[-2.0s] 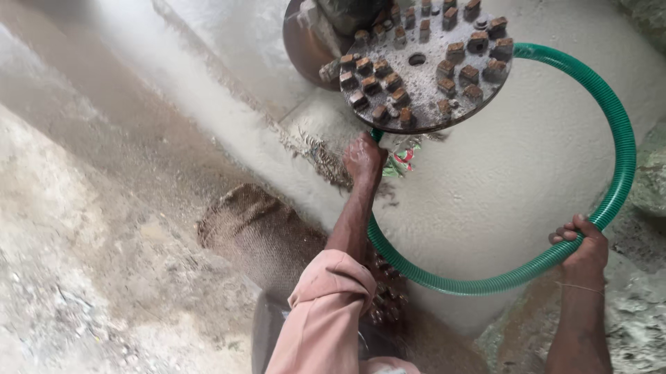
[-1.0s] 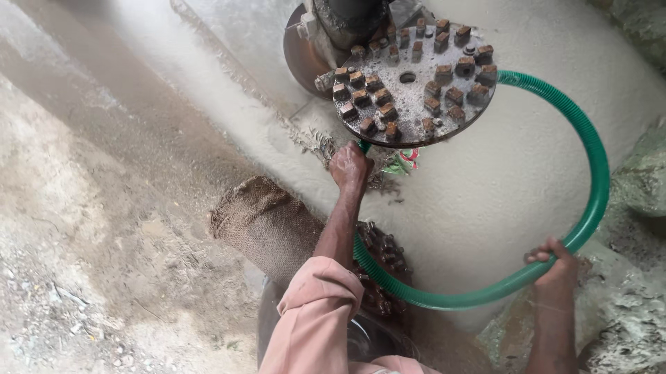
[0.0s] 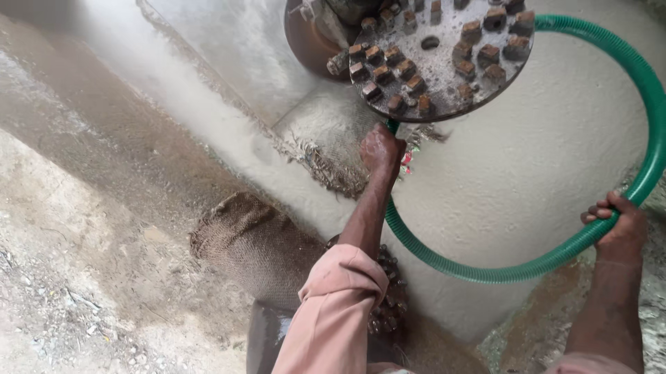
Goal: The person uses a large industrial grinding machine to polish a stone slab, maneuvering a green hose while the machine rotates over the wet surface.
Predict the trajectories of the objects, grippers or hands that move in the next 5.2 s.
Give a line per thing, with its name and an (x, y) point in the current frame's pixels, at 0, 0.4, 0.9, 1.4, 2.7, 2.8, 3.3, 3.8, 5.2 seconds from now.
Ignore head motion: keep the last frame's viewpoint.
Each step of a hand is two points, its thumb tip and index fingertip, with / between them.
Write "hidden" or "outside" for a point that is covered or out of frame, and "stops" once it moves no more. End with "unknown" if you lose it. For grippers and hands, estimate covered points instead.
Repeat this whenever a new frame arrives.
green ribbed hose loop: (546, 264) (539, 268) (499, 292) (458, 322) (436, 330) (442, 327) (482, 285) (514, 259) (467, 248)
grinding machine with studded metal disc: (430, 43) (423, 43) (402, 60) (370, 87) (354, 86) (358, 85) (379, 51) (392, 19) (329, 52)
left hand: (393, 143)/(384, 137) (383, 141)/(377, 137) (349, 139)/(345, 148) (306, 155)/(303, 157) (286, 166)/(283, 164) (285, 164)/(283, 165) (318, 135)/(314, 131) (349, 122)/(346, 117) (329, 92)/(322, 82)
right hand: (611, 190)/(614, 199) (605, 198)/(609, 207) (557, 239)/(558, 245) (498, 280)/(500, 284) (474, 293)/(476, 298) (477, 288)/(479, 294) (535, 236)/(535, 242) (584, 192)/(585, 198) (565, 189)/(565, 197)

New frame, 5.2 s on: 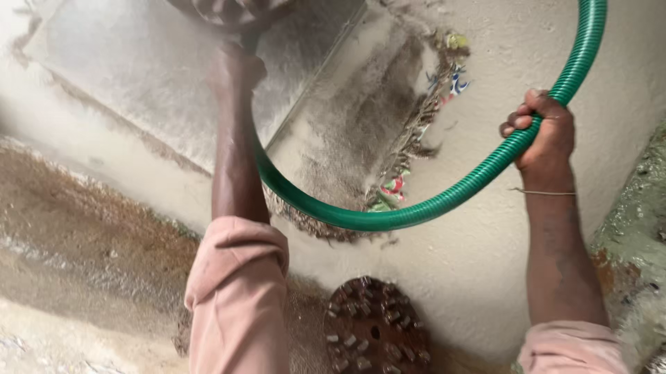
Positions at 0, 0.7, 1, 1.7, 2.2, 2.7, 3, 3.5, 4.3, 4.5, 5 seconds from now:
green ribbed hose loop: (453, 196) (441, 203) (469, 200) (512, 200) (541, 194) (560, 194) (563, 193) (570, 195) (545, 192) (535, 189) (487, 174)
grinding machine with studded metal disc: (231, 10) (208, 14) (231, 21) (300, 17) (351, 8) outside outside outside outside outside outside
left hand: (256, 70)/(248, 63) (241, 85)/(200, 48) (250, 87)/(231, 66) (308, 78)/(297, 72) (354, 84)/(336, 76) (374, 86)/(359, 80) (380, 86)/(364, 80) (392, 87)/(373, 81) (376, 73)/(360, 69) (366, 66)/(351, 60) (325, 39)/(312, 39)
right hand: (535, 94)/(539, 103) (516, 107)/(519, 115) (558, 87)/(549, 100) (602, 109)/(590, 120) (641, 104)/(626, 116) (661, 96)/(653, 107) outside/(660, 106) outside (657, 98)/(651, 108) (648, 96)/(640, 108) (592, 82)/(590, 100)

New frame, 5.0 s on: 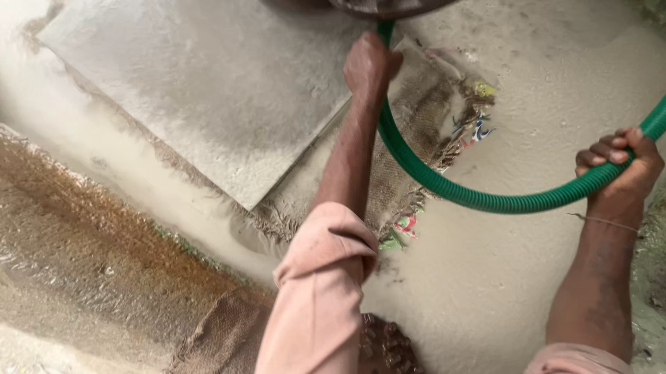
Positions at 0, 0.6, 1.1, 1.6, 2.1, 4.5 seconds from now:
green ribbed hose loop: (526, 204) (463, 183) (419, 176) (417, 175) (470, 178) (570, 229)
grinding machine with studded metal disc: (385, 6) hidden hidden hidden hidden (441, 13)
left hand: (391, 55)/(377, 53) (328, 19)/(322, 11) (288, 23)/(282, 10) (283, 21)/outside (324, 25)/(312, 9) (439, 94)/(424, 92)
right hand: (631, 135)/(627, 150) (560, 120)/(557, 140) (503, 111)/(501, 125) (498, 115)/(495, 127) (578, 118)/(552, 125) outside

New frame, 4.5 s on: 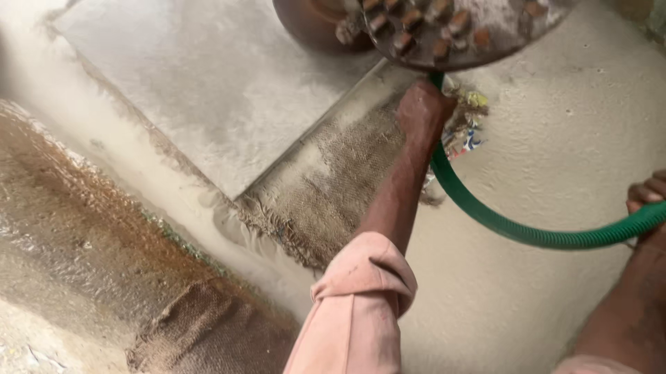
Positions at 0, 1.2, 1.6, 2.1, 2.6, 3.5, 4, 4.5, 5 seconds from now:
green ribbed hose loop: (572, 240) (498, 184) (455, 167) (414, 164) (420, 168) (497, 190) (529, 208) (553, 225) (559, 223)
grinding machine with studded metal disc: (453, 25) hidden hidden hidden hidden outside (413, 2) (450, 3) (453, 12)
left hand: (448, 103)/(434, 100) (367, 26)/(364, 27) (328, 8)/(327, 10) unknown
right hand: outside (602, 126)/(592, 137) (552, 112)/(545, 128) (510, 104)/(501, 120) (509, 110)/(501, 126) (597, 135)/(585, 142) unknown

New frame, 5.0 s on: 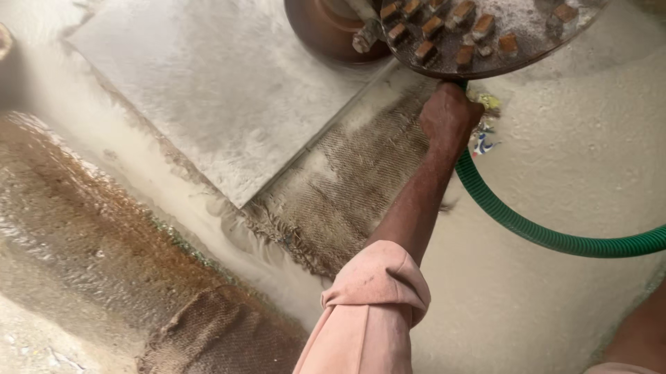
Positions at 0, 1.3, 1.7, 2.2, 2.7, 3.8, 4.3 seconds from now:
green ribbed hose loop: (601, 247) (574, 231) (544, 216) (473, 195) (405, 210) (396, 241) (461, 226)
grinding machine with studded metal disc: (481, 28) (437, 15) (392, 6) hidden hidden hidden outside
left hand: (475, 112)/(457, 106) (446, 69)/(433, 65) (410, 41)/(403, 39) (345, 24)/(342, 20) (290, 31)/(283, 25) (260, 33)/(248, 4) (316, 50)/(293, 26)

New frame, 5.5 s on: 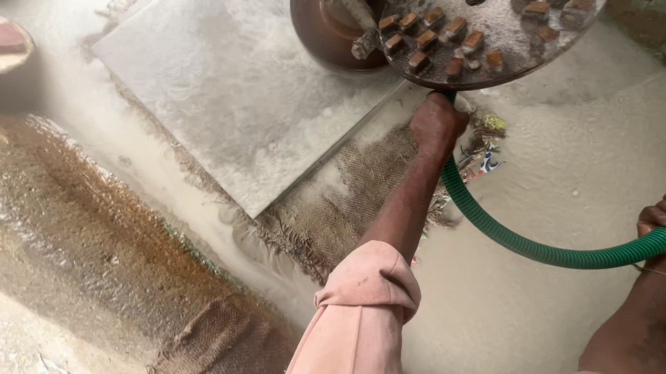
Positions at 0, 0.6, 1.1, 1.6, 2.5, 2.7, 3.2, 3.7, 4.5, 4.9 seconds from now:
green ribbed hose loop: (585, 259) (598, 262) (601, 257) (594, 259) (503, 217) (481, 219) (430, 232) (368, 257) (350, 292) (396, 296)
grinding machine with studded metal disc: (477, 31) (488, 35) (488, 36) (482, 32) (369, 19) hidden hidden hidden (267, 46) (312, 55)
left hand: (459, 115)/(443, 108) (473, 123)/(463, 121) (479, 116)/(468, 114) (467, 105)/(458, 99) (378, 50)/(373, 48) (363, 50)/(355, 41) (319, 42)/(312, 33) (254, 59)/(248, 46) (237, 96)/(236, 71) (266, 137)/(257, 118)

